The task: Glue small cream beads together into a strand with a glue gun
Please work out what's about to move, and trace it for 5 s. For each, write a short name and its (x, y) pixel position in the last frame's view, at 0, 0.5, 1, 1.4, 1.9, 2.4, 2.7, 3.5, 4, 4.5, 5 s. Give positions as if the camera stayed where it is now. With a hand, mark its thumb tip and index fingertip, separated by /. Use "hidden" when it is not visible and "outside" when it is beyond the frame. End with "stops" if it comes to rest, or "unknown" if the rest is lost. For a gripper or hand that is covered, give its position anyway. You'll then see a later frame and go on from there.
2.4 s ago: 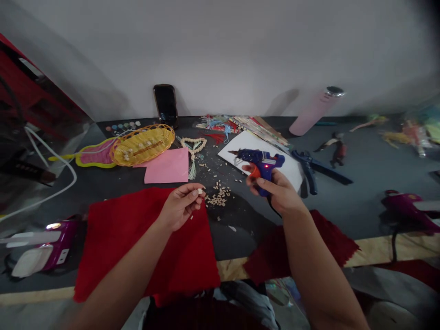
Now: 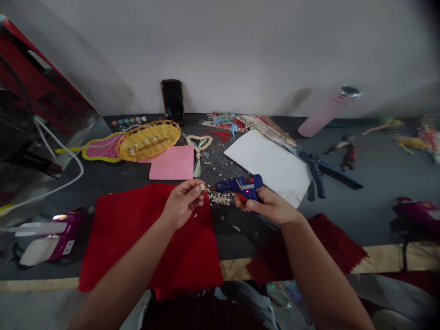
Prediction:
blue glue gun: (244, 187) (275, 162) (286, 161) (284, 165) stops
small glued cream bead strand: (203, 187) (201, 185) (203, 188) (203, 188) (203, 187) (203, 188) (202, 187) (208, 192) (207, 190) (206, 189) (210, 193)
small cream bead: hidden hidden hidden hidden hidden hidden hidden hidden hidden (218, 176) (214, 192)
left hand: (201, 188)/(202, 184) (200, 188)/(201, 184) (201, 189)/(202, 185) (201, 190)/(202, 186) (201, 189)/(202, 186) (201, 189)/(202, 184) (202, 189)/(202, 184) (206, 193)/(207, 190) (206, 192)/(206, 188) (205, 190)/(206, 188) (210, 194)/(211, 191)
right hand: (248, 203)/(238, 203) (278, 174)/(269, 169) (283, 169)/(291, 162) (243, 181)/(233, 168) (245, 176)/(241, 175) (364, 147)/(351, 163) (275, 165)/(277, 151) (230, 186)/(227, 190) (232, 173)/(227, 170) (220, 179)/(219, 180) (218, 194)/(215, 193)

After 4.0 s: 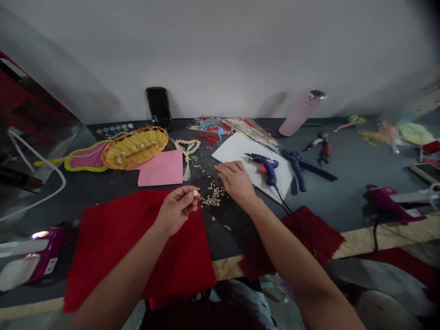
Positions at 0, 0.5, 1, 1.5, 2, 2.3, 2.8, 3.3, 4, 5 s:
small cream bead: hidden (207, 178) (202, 194) (202, 195) (202, 196) (202, 196) (201, 197) hidden hidden hidden
left hand: (194, 195)/(195, 190) (193, 193)/(194, 190) (199, 196)/(200, 193) (198, 197)/(199, 193) (198, 197)/(199, 194) (199, 197)/(199, 195) (197, 197)/(199, 194) (197, 197)/(197, 191) (199, 198)/(201, 198) (195, 193)/(197, 195)
right hand: (220, 174)/(215, 171) (208, 181)/(207, 182) (207, 195)/(203, 194) (208, 196)/(204, 195) (206, 198)/(204, 198) (206, 198)/(203, 199) (206, 198)/(203, 199) (201, 205)/(198, 194) (204, 199)/(200, 195) (228, 183)/(221, 178)

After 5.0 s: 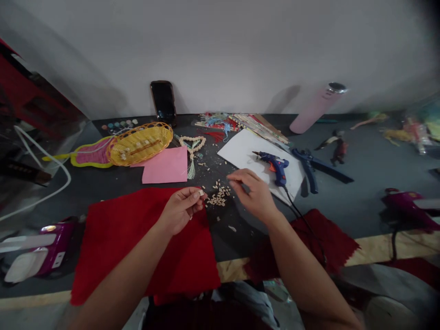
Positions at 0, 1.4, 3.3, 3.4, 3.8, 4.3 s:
blue glue gun: (276, 163) (276, 163) (276, 163) (276, 163) (277, 163) (282, 156)
right hand: (234, 183)/(227, 177) (231, 193)/(227, 195) (268, 166)/(261, 172) (273, 165)/(267, 166) (273, 173)/(285, 170) (265, 170)/(266, 162)

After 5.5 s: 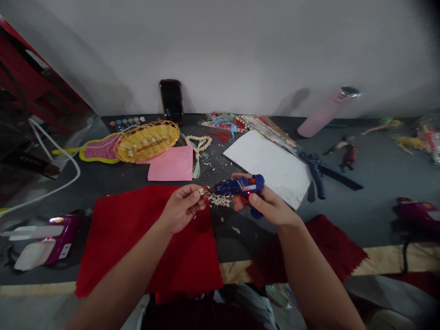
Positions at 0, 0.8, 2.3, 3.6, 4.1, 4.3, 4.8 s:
blue glue gun: (246, 187) (246, 187) hidden (284, 168) stops
small glued cream bead strand: (201, 192) (202, 192) (203, 190) (205, 192) (207, 194) (209, 196) (212, 200)
left hand: (201, 193)/(202, 192) (200, 192)/(202, 193) (200, 192)/(202, 193) (204, 194)/(205, 195) (206, 196)/(207, 196) (208, 198)/(209, 198) (211, 201)/(212, 200)

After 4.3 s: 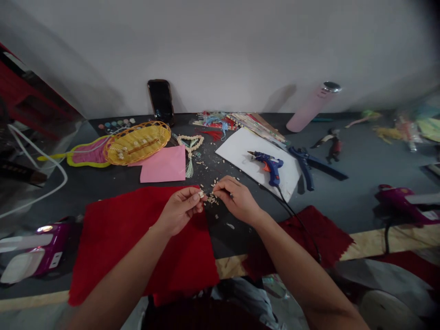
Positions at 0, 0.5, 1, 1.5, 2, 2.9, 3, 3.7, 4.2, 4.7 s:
small glued cream bead strand: (201, 194) (204, 198) (205, 198) (205, 199) (207, 202) (207, 204) (207, 204) (207, 204) (207, 206) (208, 209)
left hand: (201, 196)/(202, 196) (204, 199)/(205, 198) (204, 199)/(204, 200) (204, 200)/(203, 201) (205, 203)/(204, 204) (208, 205)/(206, 204) (207, 205)/(206, 204) (207, 203)/(206, 205) (206, 203)/(206, 205) (207, 207)/(207, 209)
right hand: (217, 191)/(215, 194) (212, 198)/(208, 198) (213, 200)/(209, 201) (212, 202)/(209, 198) (209, 209)/(203, 199) (210, 209)/(203, 201) (210, 209)/(203, 200) (209, 210)/(204, 202) (211, 214)/(202, 201) (212, 212)/(203, 205)

